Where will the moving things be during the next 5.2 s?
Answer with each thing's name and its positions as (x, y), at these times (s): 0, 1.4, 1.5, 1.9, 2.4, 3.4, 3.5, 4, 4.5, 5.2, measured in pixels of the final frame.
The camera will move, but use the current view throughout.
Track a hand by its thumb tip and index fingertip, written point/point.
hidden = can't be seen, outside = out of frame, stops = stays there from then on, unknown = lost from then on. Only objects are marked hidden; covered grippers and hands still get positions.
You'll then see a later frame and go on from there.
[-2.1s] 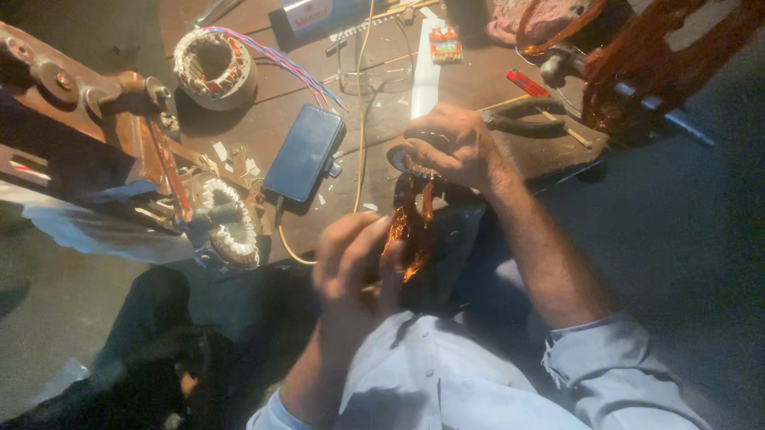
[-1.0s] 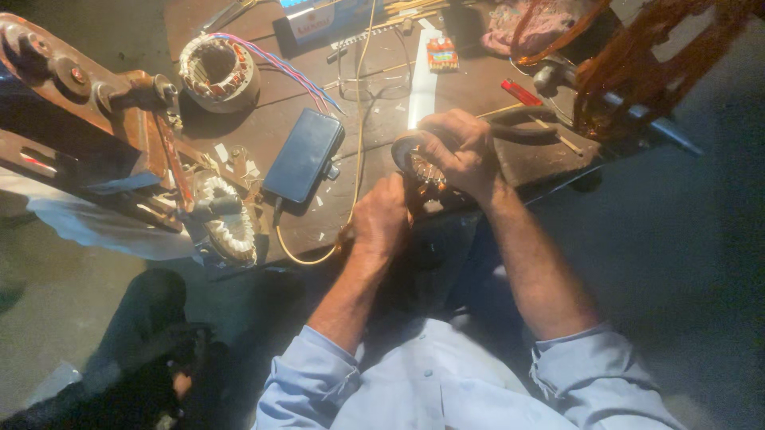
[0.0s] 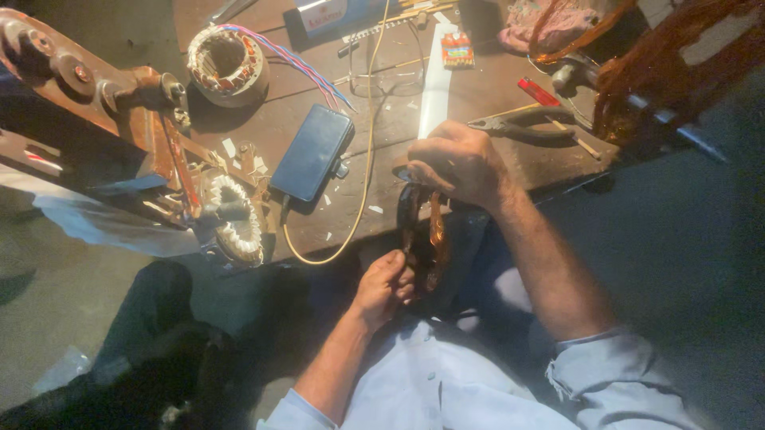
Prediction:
small metal motor stator: (424, 171) (426, 176) (425, 177) (425, 172) (423, 174) (424, 176) (422, 177) (424, 158) (425, 160) (440, 166)
copper wire coil bundle: (424, 239) (434, 241) (433, 244) (433, 243) (434, 238) (434, 245) (434, 244) (441, 240) (460, 202) (445, 192)
left hand: (399, 247)/(413, 256) (418, 230)/(430, 223) (418, 228)/(430, 227) (424, 227)/(425, 210) (416, 234)/(420, 209) (421, 257)/(420, 244) (411, 257)/(401, 239) (418, 144)/(415, 114) (409, 143)/(422, 119) (438, 150)/(444, 130)
right hand: (414, 167)/(415, 153) (415, 175)/(416, 158) (415, 171)/(417, 156) (414, 164)/(415, 148) (414, 175)/(416, 153) (406, 174)/(411, 154) (407, 174)/(411, 156) (408, 158)/(423, 118) (478, 191)/(479, 171) (427, 177)/(443, 154)

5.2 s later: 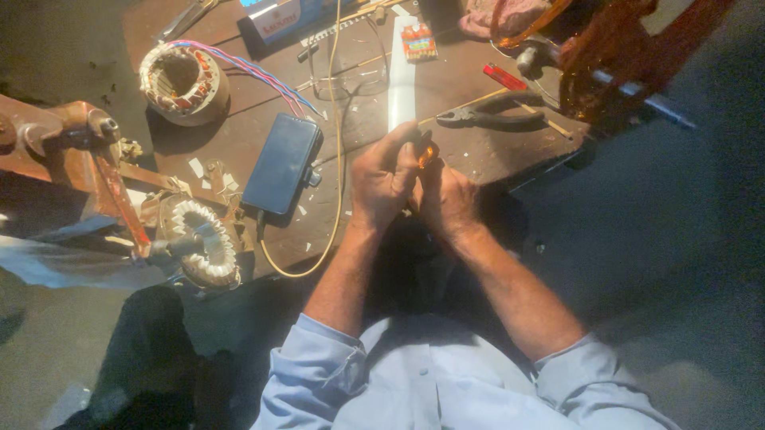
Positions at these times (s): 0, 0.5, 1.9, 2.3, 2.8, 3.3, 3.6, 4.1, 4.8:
small metal motor stator: (416, 161) (417, 163) (409, 165) (401, 165) (415, 159) (414, 156) (412, 155) (413, 157) (417, 159)
left hand: (412, 146)/(415, 124) (415, 146)/(415, 124) (408, 151)/(405, 129) (385, 149)/(387, 127) (415, 143)/(415, 123) (412, 141)/(411, 124) (410, 138)/(410, 123) (409, 140)/(407, 123) (415, 142)/(413, 125)
right hand: (405, 173)/(419, 148) (404, 193)/(424, 182) (403, 191)/(416, 179) (430, 187)/(423, 179) (411, 169)/(422, 172) (407, 172)/(412, 161) (406, 173)/(411, 163) (408, 168)/(426, 174) (412, 172)/(424, 169)

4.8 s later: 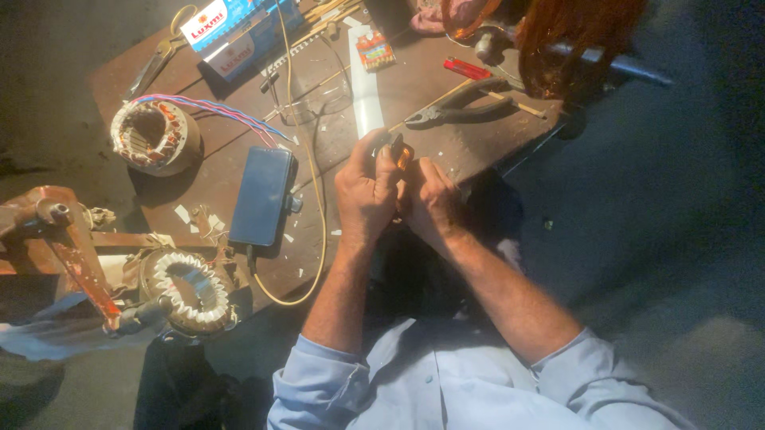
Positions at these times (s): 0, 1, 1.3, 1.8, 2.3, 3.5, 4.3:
copper wire coil bundle: (404, 184) (398, 188) (397, 183) (396, 173) (395, 170) (417, 177) (418, 170)
left hand: (390, 149)/(386, 131) (379, 151)/(374, 133) (381, 147)/(376, 129) (379, 151)/(374, 132) (379, 147)/(376, 129) (393, 146)/(397, 125) (396, 145)/(402, 122)
right hand: (396, 177)/(407, 172) (390, 191)/(405, 184) (389, 176)/(406, 173) (384, 176)/(392, 166) (382, 183)/(388, 166) (411, 183)/(422, 169) (411, 178)/(416, 177)

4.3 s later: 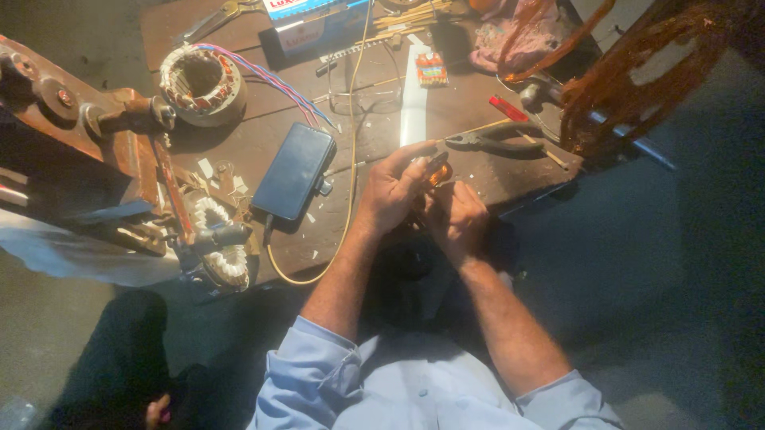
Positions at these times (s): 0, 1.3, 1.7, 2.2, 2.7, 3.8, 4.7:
right hand: (427, 195)/(432, 195) (419, 198)/(427, 190) (422, 198)/(426, 186) (421, 192)/(431, 194) (423, 197)/(428, 189) (431, 189)/(433, 185) (437, 192)/(431, 179)

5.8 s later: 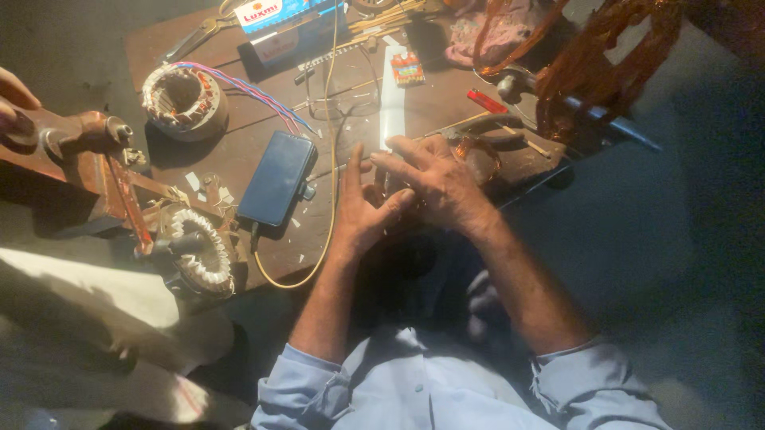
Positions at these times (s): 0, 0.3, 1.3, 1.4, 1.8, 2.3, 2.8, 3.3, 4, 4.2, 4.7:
small metal motor stator: (394, 184) (392, 184) (400, 185) (401, 183) (408, 186) (404, 186) (409, 184) stops
copper wire coil bundle: (473, 160) (478, 167) (458, 157) (385, 192) (392, 196) (387, 194) (377, 191) (379, 188) (380, 186) (379, 182) (382, 176)
left hand: (408, 199)/(357, 146) (413, 198)/(355, 148) (379, 204)/(374, 164) (374, 195)/(363, 160) (374, 201)/(377, 174) (367, 205)/(382, 178) (354, 205)/(338, 192) (379, 208)/(382, 190) (380, 219)/(375, 208) (377, 209)/(373, 204) (384, 196)/(378, 196)
right hand: (396, 197)/(379, 157) (398, 209)/(377, 155) (398, 228)/(387, 156) (400, 224)/(390, 152) (401, 224)/(395, 147) (412, 230)/(392, 148) (405, 226)/(400, 148) (404, 225)/(403, 148) (403, 224)/(408, 145) (405, 227)/(409, 147) (398, 227)/(409, 145)

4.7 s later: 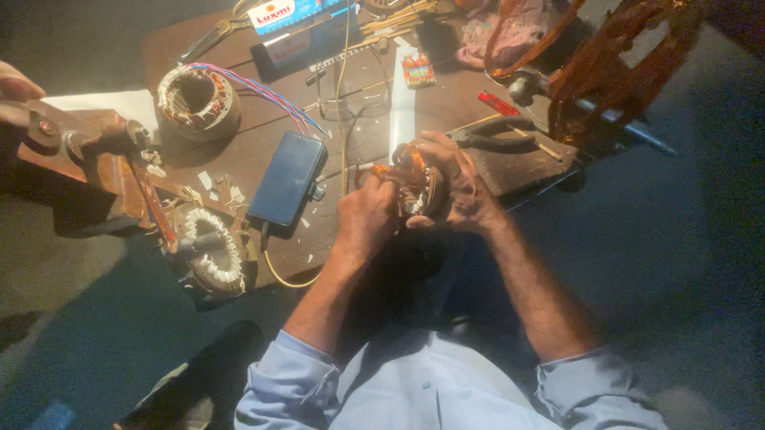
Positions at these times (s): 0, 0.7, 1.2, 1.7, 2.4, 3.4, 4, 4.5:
small metal motor stator: (422, 185) (421, 185) (421, 186) (415, 184) (416, 184) (404, 187) (412, 188) (416, 185)
copper wire coil bundle: (391, 177) (385, 185) (390, 186) (391, 177) (392, 178) (390, 177) (402, 178) (503, 187)
left hand: (393, 196)/(387, 196) (380, 204)/(349, 172) (393, 197)/(381, 165) (404, 189)/(387, 161) (404, 195)/(392, 158) (406, 189)/(408, 163) (396, 178)/(393, 163) (397, 199)/(374, 166)
right hand: (407, 228)/(418, 146) (408, 229)/(419, 148) (406, 224)/(418, 146) (401, 225)/(410, 145) (403, 222)/(415, 141) (402, 232)/(398, 149) (408, 231)/(409, 149) (406, 224)/(416, 146)

